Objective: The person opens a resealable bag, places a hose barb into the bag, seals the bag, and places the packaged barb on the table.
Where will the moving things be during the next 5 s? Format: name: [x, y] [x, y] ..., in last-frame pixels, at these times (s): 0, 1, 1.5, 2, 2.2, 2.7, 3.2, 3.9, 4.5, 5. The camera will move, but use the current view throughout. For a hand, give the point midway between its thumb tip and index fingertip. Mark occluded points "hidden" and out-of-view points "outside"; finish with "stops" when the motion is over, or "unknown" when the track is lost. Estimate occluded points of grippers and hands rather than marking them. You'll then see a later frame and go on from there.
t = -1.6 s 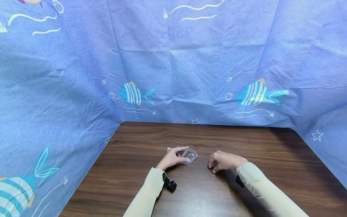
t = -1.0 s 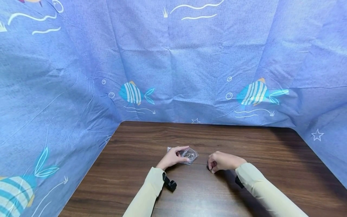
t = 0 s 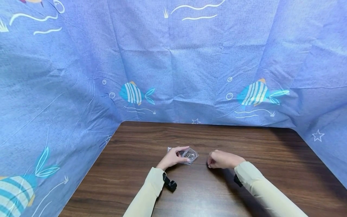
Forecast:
small metal hose barb: [209, 166] [199, 153] [197, 151] [194, 151] hidden hidden hidden hidden hidden hidden
left hand: [190, 155] [190, 155] [190, 155] [190, 155] [190, 155] [190, 155] [189, 152] [190, 150] [190, 151] [190, 147]
right hand: [210, 168] [202, 155] [198, 152] [195, 152] [194, 152] [195, 154] [196, 158] [193, 166] [196, 165] [202, 159]

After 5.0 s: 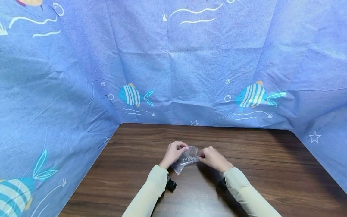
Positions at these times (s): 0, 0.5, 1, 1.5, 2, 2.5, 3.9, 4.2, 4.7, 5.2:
clear resealable bag: [185, 159] [191, 158] [198, 149] [198, 151] stops
left hand: [188, 148] [189, 144] [191, 140] [191, 140] [191, 140] [192, 140] [196, 142] stops
right hand: [201, 161] [207, 149] [211, 141] [210, 142] [209, 142] [208, 142] [205, 144] stops

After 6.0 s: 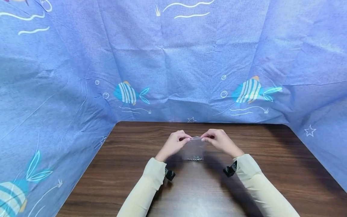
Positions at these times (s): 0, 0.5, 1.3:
clear resealable bag: [193, 149] [195, 158] [195, 155]
left hand: [192, 140] [190, 149] [188, 140]
right hand: [202, 140] [204, 147] [203, 140]

